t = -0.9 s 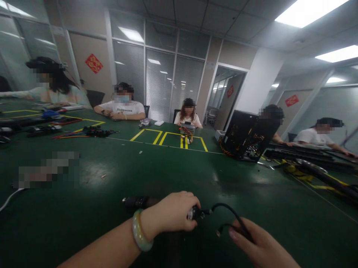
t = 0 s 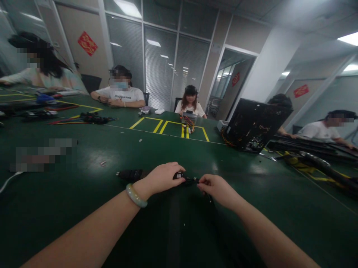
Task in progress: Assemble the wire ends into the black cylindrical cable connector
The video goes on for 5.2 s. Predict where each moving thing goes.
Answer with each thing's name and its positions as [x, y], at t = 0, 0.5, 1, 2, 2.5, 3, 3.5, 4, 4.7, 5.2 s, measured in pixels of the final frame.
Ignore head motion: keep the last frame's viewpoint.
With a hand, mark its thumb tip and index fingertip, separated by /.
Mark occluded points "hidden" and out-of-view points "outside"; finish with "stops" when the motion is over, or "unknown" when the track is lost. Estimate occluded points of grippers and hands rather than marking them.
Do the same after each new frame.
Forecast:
black cylindrical connector with cable: [156, 177] [155, 187] [159, 182] [159, 183] [159, 183] [158, 184] [157, 181] stops
left hand: [184, 179]/[185, 172] [188, 193]/[189, 186] [189, 189]/[192, 185] [191, 190]/[192, 187] [190, 189]/[193, 187] [189, 189]/[191, 190] [187, 186]/[189, 187] stops
right hand: [199, 186]/[199, 188] [195, 189]/[196, 192] [199, 191]/[197, 193] [197, 190]/[196, 191] [196, 192]/[196, 192] [196, 192]/[196, 193] [193, 189]/[192, 188] [193, 186]/[192, 189] stops

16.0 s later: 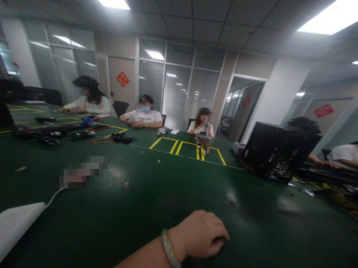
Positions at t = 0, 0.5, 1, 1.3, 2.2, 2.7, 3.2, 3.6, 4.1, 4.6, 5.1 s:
left hand: [225, 247]/[229, 242] [228, 243]/[238, 219] [211, 205]/[210, 188] [214, 206]/[211, 188] [207, 214]/[209, 210] stops

